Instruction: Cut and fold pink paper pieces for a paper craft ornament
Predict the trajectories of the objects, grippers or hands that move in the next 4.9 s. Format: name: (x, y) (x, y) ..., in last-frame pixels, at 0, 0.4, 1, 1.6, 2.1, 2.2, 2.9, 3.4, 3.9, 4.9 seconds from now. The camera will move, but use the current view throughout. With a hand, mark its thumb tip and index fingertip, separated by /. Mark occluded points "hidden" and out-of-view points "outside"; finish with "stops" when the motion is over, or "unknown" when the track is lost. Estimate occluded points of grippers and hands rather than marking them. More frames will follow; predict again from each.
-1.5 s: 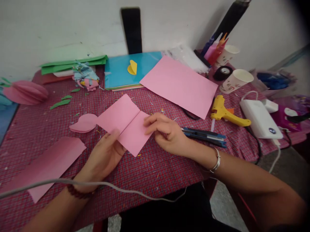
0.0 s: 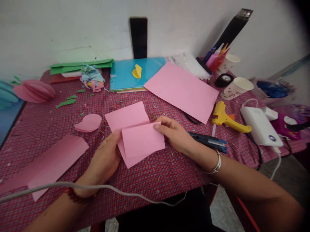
creased pink paper sheet: (128, 125) (128, 132) (125, 130) (130, 132) (136, 139) (138, 142) (132, 143) (133, 137) (135, 135) (141, 135)
folded pink paper piece: (143, 140) (157, 131) (152, 135) (159, 126) (166, 117) (166, 118) (146, 154) (146, 144) (149, 144) (150, 140)
left hand: (121, 129)/(128, 126) (121, 129)/(127, 126) (129, 133)/(131, 127) (131, 136)/(130, 130) (133, 142)/(132, 135) (133, 143)/(134, 138) (126, 146)/(135, 142) (119, 137)/(124, 131) (131, 140)/(133, 140) (136, 147)/(140, 133)
right hand: (154, 126)/(158, 129) (161, 115)/(162, 120) (156, 118)/(161, 123) (163, 112)/(164, 118) (170, 106)/(167, 111) (170, 106)/(166, 111) (154, 130)/(157, 131) (154, 127)/(159, 132) (156, 123)/(160, 128) (156, 121)/(160, 126)

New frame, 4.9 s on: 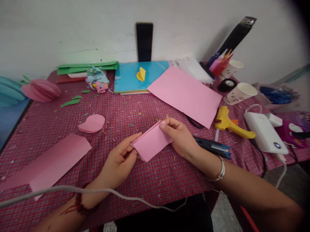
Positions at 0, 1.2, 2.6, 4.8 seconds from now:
creased pink paper sheet: (144, 137) (147, 146) (134, 135) hidden
folded pink paper piece: (153, 142) (153, 154) (164, 115) (171, 112)
left hand: (139, 150)/(142, 135) (146, 151)/(148, 156) (124, 135)/(117, 131) unknown
right hand: (160, 124)/(163, 129) (153, 138)/(155, 141) (169, 114)/(168, 115) (170, 115)/(170, 114)

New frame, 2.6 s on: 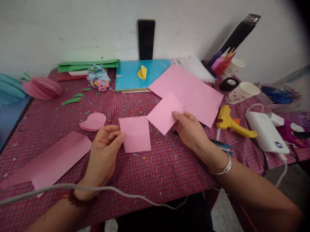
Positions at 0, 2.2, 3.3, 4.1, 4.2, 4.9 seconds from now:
creased pink paper sheet: (136, 133) hidden (132, 127) (143, 136) (144, 136) (152, 131)
folded pink paper piece: (166, 113) (174, 111) (162, 121) (149, 114) stops
right hand: (171, 113)/(170, 114) (172, 113)/(172, 113) (169, 115)/(174, 120) (152, 143)/(155, 145) (152, 141)/(156, 146) (154, 136)/(155, 135)

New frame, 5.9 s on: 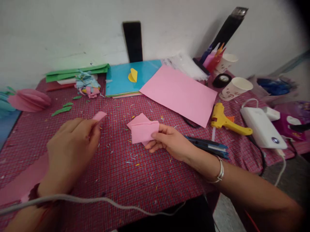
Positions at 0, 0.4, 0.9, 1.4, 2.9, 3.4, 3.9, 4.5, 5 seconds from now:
creased pink paper sheet: (144, 132) (144, 132) (143, 140) (137, 136) (149, 142) (150, 144) (142, 157) (141, 158) (135, 159)
pink petal-shaped paper cutout: (99, 117) (102, 126) stops
left hand: (100, 126)/(102, 126) (122, 139)/(125, 136) (128, 142)/(130, 143) (125, 138)/(124, 138) (128, 140)/(126, 128) (130, 149)/(135, 138) (135, 156)/(132, 163) (135, 156)/(129, 163) (128, 146)/(126, 145)
right hand: (148, 136)/(148, 134) (149, 140)/(146, 135) (149, 145)/(145, 132) (151, 137)/(147, 124) (147, 141)/(147, 138) (146, 144)/(150, 140) (149, 139)/(153, 138) (150, 138)/(153, 138) (149, 138)/(150, 136)

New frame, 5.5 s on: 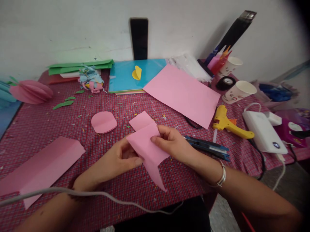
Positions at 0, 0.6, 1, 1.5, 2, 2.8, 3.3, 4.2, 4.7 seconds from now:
creased pink paper sheet: (149, 150) (146, 145) (146, 152) (148, 148) (147, 152) (140, 160) (138, 164) (146, 145) (146, 146)
pink petal-shaped paper cutout: (104, 122) (104, 122) (104, 122) (104, 122) (104, 122) (123, 122) (135, 138) (143, 144) (143, 144)
left hand: (144, 156)/(147, 140) (137, 142)/(138, 141) (137, 145)/(134, 147) (142, 147)/(143, 149) (142, 149)/(141, 154) (115, 130)/(118, 130) (134, 143)/(134, 138) (131, 161)/(146, 151) (130, 159)/(144, 149)
right hand: (149, 140)/(154, 141) (147, 144)/(145, 139) (148, 146)/(147, 146) (152, 143)/(146, 151) (149, 142)/(157, 150) (146, 154)/(147, 152) (145, 160)/(152, 159) (151, 147)/(139, 142) (148, 145)/(139, 143)

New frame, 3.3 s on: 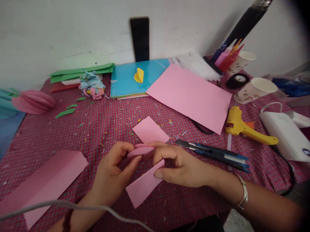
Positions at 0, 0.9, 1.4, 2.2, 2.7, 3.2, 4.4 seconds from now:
creased pink paper sheet: (145, 184) (153, 157) (153, 157) (153, 157) (154, 156) (152, 156) (153, 177)
pink petal-shaped paper cutout: (141, 151) (149, 154) (149, 155) (149, 154) (150, 154) (150, 153) (152, 175)
left hand: (139, 155)/(140, 150) (137, 175)/(153, 163) (136, 174)/(150, 160) (138, 172)/(150, 158) (138, 171)/(154, 159) (130, 166)/(134, 148) (152, 163)/(141, 178)
right hand: (153, 178)/(161, 177) (159, 159)/(145, 153) (156, 157)/(144, 155) (157, 156)/(144, 154) (159, 161)/(148, 158) (158, 147)/(155, 157) (152, 161)/(159, 168)

